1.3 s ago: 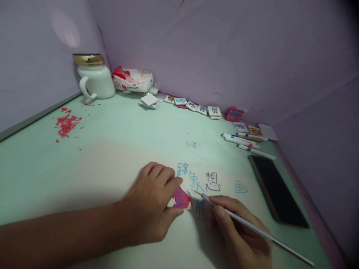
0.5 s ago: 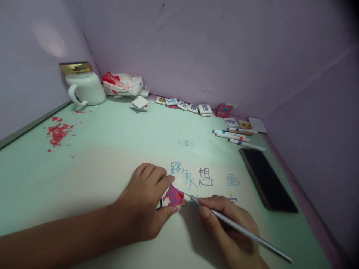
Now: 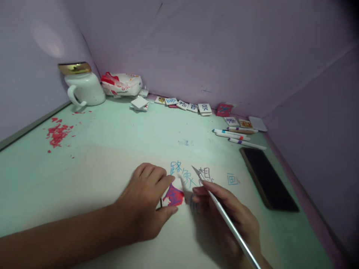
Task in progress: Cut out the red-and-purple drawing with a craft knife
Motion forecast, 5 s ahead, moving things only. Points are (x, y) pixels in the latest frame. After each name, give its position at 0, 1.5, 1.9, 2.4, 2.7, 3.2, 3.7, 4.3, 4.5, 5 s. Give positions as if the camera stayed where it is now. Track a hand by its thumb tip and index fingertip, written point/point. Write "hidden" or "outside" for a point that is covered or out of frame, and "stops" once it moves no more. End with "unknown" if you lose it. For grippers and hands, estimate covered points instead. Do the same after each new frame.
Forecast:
silver craft knife: (226, 217) (195, 206) (193, 203) stops
left hand: (172, 199)/(176, 183) (173, 208)/(177, 188) stops
right hand: (208, 202)/(205, 185) (209, 212)/(198, 209) (206, 207)/(196, 208) (202, 208)/(194, 204) (202, 206)/(195, 203) (203, 207)/(196, 205) (206, 206)/(198, 205) (204, 207)/(198, 203) (202, 207)/(197, 206) (201, 207)/(196, 206)

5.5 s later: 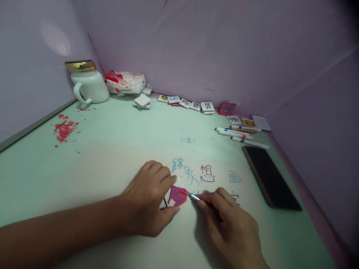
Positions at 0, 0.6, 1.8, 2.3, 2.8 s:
right hand: (203, 200)/(198, 202) (205, 201)/(199, 202) (205, 204)/(203, 208) (203, 199)/(209, 217) (199, 199)/(209, 218)

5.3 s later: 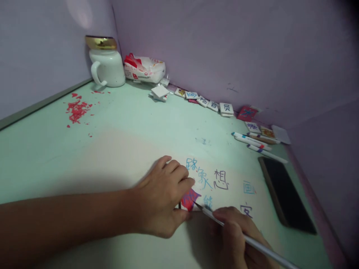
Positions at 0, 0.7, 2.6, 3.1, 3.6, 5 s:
silver craft knife: (248, 239) (241, 240) (260, 221) (259, 221) (280, 229) (252, 237)
white tile with red-and-purple drawing: (190, 200) (190, 200) (193, 200) (193, 200) hidden (201, 202)
right hand: (226, 219)/(213, 223) (217, 214)/(208, 223) (242, 204)/(225, 206) (240, 204)/(224, 205) (251, 208)/(231, 210) (214, 212)/(225, 217)

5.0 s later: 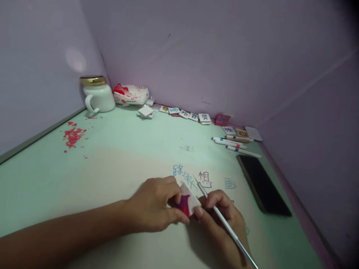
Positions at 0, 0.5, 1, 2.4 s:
silver craft knife: (225, 223) (217, 225) (216, 226) (219, 222)
left hand: (183, 218)/(174, 208) (176, 211)/(175, 214) (176, 210)/(178, 214) (173, 212)/(175, 218)
right hand: (194, 207)/(206, 212) (192, 211)/(206, 221) (190, 211)/(205, 221) (191, 207)/(207, 216)

